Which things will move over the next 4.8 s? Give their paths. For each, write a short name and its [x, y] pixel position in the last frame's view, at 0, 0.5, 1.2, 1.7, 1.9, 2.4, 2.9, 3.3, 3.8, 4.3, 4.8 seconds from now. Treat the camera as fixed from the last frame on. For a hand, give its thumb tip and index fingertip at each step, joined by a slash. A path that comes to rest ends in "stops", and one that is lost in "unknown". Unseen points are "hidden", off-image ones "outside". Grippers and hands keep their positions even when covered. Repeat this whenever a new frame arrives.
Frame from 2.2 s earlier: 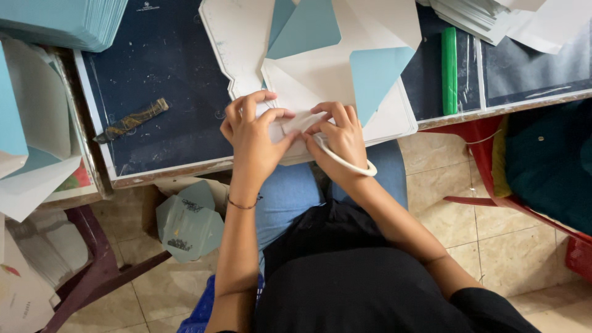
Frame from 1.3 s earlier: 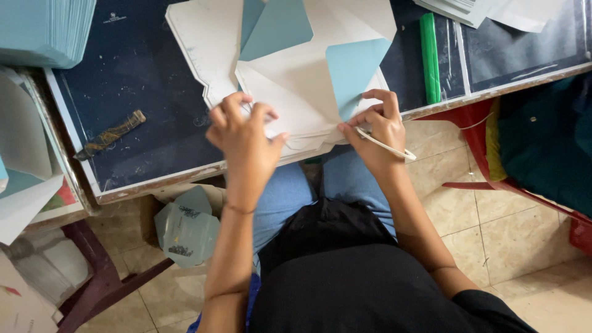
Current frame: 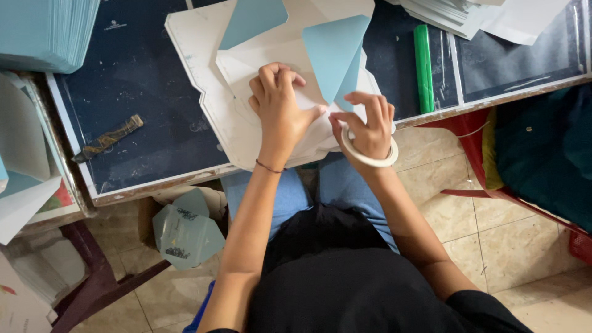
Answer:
white tape roll: [369, 147] [346, 158] [392, 126] [393, 128] [394, 138] [411, 165] [422, 169] [366, 132] [402, 150] [399, 144] [401, 143]
blue and white envelope with folded flaps: [291, 37] [291, 41] [291, 41] [291, 41] [291, 41] [298, 35] [233, 47] [218, 52] [69, 54] outside [35, 149]
blue and white envelope with folded flaps: [303, 76] [298, 85] [296, 85] [296, 75] [301, 70] [301, 76] [301, 76] [302, 73] [84, 70] [4, 154] [13, 177]
stack of white die-cut sheets: [259, 93] [259, 93] [259, 93] [259, 93] [259, 93] [259, 93] [259, 93] [259, 93] [259, 93] [278, 81] [274, 83]
left hand: [321, 118]/[299, 95] [289, 157]/[269, 124] [295, 162]/[270, 129] [337, 134]/[317, 101] [346, 129]/[320, 98] [367, 95]/[320, 38] [289, 99]/[250, 60] [308, 104]/[287, 99] [107, 117]/[75, 111] [4, 201]/outside [197, 142]/[166, 124]
right hand: [334, 119]/[339, 124] [304, 156]/[308, 152] [353, 120]/[360, 118] [356, 121]/[361, 118] [360, 122]/[362, 121] [379, 139]/[379, 140] [389, 141]/[392, 139] [330, 123]/[343, 104] [366, 130]/[363, 127] [356, 130]/[377, 111] [364, 131]/[380, 112]

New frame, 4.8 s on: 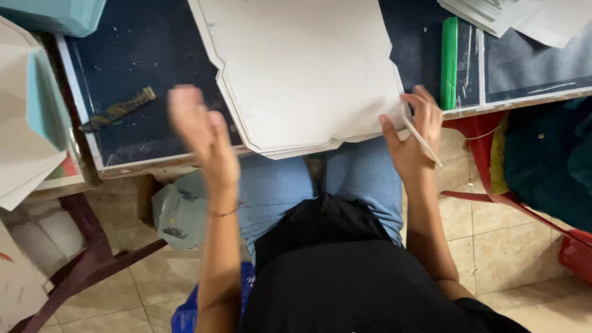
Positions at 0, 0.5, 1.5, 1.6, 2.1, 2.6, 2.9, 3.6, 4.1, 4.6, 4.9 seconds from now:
white tape roll: [422, 139] [400, 150] [375, 151] [394, 142] [391, 147] [383, 130] [388, 136] [413, 156] [355, 155] [352, 158] [409, 139]
stack of white die-cut sheets: [298, 65] [312, 77] [310, 71] [312, 70] [323, 80] stops
white die-cut sheet: [298, 60] [313, 68] [315, 70] [316, 69] [317, 63] [319, 47] [320, 44] [326, 45] stops
left hand: [215, 119]/[183, 98] [262, 121]/[232, 91] [285, 146]/[262, 140] [285, 145]/[262, 140] [337, 145]/[332, 114] [331, 119]/[329, 82] [333, 115]/[322, 85] [256, 90]/[229, 64] [274, 117]/[254, 91] [303, 142]/[274, 112] [301, 144]/[277, 112]
right hand: [384, 123]/[403, 105] [363, 123]/[365, 123] [333, 131]/[339, 133] [349, 128]/[358, 130] [354, 127]/[362, 129] [348, 112]/[349, 111] [357, 112]/[354, 115] [378, 127]/[378, 125] [310, 142]/[314, 143] [312, 137]/[316, 137] [366, 123]/[373, 122]

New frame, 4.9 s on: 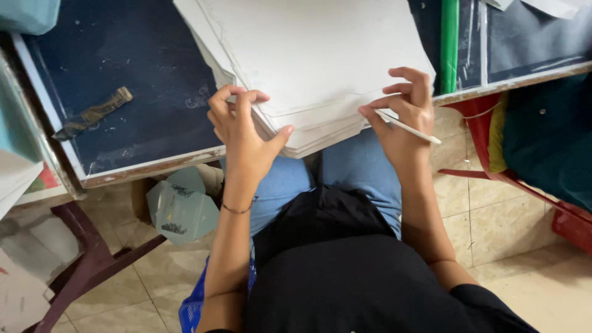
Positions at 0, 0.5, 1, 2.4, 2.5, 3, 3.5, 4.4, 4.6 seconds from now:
white tape roll: [407, 127] [402, 130] [418, 127] [385, 148] [371, 149] [345, 152] [401, 127] [403, 121] [398, 134]
left hand: [293, 138]/[264, 106] [347, 122]/[343, 97] [301, 95]/[308, 90] [311, 96]/[299, 63] [292, 101]/[276, 66] [287, 142]/[268, 98] [289, 141]/[277, 104] [340, 103]/[335, 63] [344, 103]/[332, 64]
right hand: [361, 111]/[368, 111] [362, 111]/[371, 110] [366, 95]/[373, 98] [342, 126]/[344, 122] [324, 134]/[326, 132] [300, 136]/[304, 133] [357, 115]/[368, 114] [362, 98]/[364, 93] [362, 107]/[363, 110]

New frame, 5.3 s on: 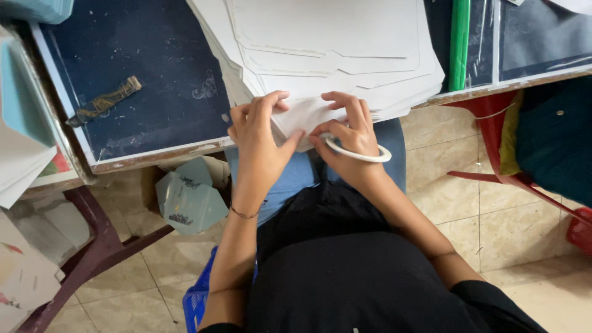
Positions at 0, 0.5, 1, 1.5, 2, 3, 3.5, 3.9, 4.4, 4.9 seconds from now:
white tape roll: [357, 150] [416, 126] [426, 131] [401, 122] [367, 148] [414, 134] [402, 120] [396, 138] [344, 141] [387, 130]
left hand: [302, 145]/[288, 102] [304, 144]/[294, 109] [340, 98]/[349, 83] [343, 99]/[330, 62] [304, 127]/[294, 87] [361, 133]/[359, 96] [338, 101]/[337, 64] [344, 102]/[336, 64] [280, 128]/[274, 83] [285, 133]/[273, 90]
right hand: [312, 141]/[318, 140] [371, 114]/[381, 114] [379, 100]/[385, 101] [362, 100]/[365, 99] [322, 140]/[327, 139] [372, 110]/[383, 114] [365, 94]/[362, 96] [361, 111]/[361, 112] [300, 128]/[303, 126] [342, 110]/[350, 109]

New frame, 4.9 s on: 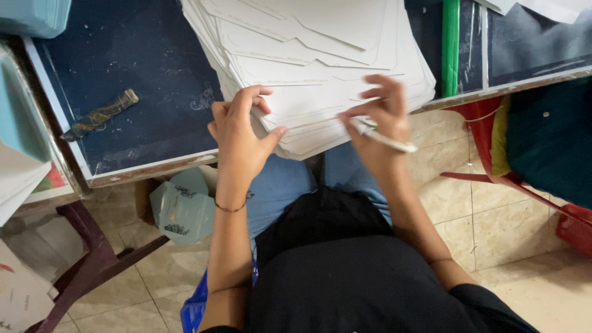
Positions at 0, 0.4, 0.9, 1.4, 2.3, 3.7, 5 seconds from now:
white tape roll: [384, 137] [391, 130] [381, 115] [379, 145] [393, 133] [392, 125] [396, 136]
left hand: [284, 142]/[271, 101] [324, 127]/[317, 86] [324, 104]/[322, 59] [328, 103]/[318, 60] [284, 144]/[269, 103] [329, 105]/[315, 63] [284, 139]/[275, 95]
right hand: [339, 119]/[347, 117] [352, 114]/[362, 116] [345, 101]/[350, 101] [345, 116]/[344, 119] [350, 118]/[358, 119] [352, 102]/[355, 100] [349, 115]/[348, 115]

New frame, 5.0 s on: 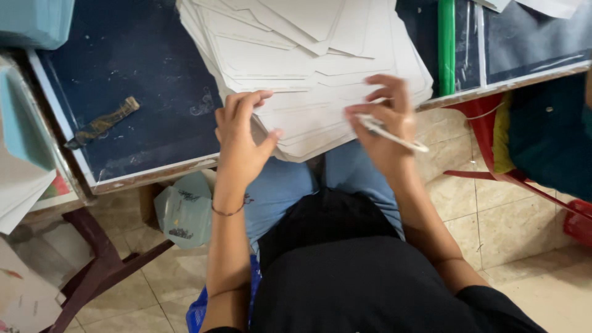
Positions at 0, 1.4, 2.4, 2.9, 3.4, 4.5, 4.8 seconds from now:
white tape roll: [393, 136] [412, 125] [371, 141] [335, 148] [393, 126] [391, 117] [384, 134]
left hand: [282, 141]/[271, 99] [332, 110]/[338, 93] [305, 102]/[297, 60] [284, 143]/[264, 96] [302, 133]/[292, 91] [332, 107]/[321, 65] [335, 103]/[322, 65]
right hand: [345, 117]/[345, 116] [362, 100]/[375, 104] [330, 126]/[327, 125] [295, 133]/[301, 135] [354, 115]/[362, 113] [350, 98]/[354, 88] [352, 108]/[355, 108]

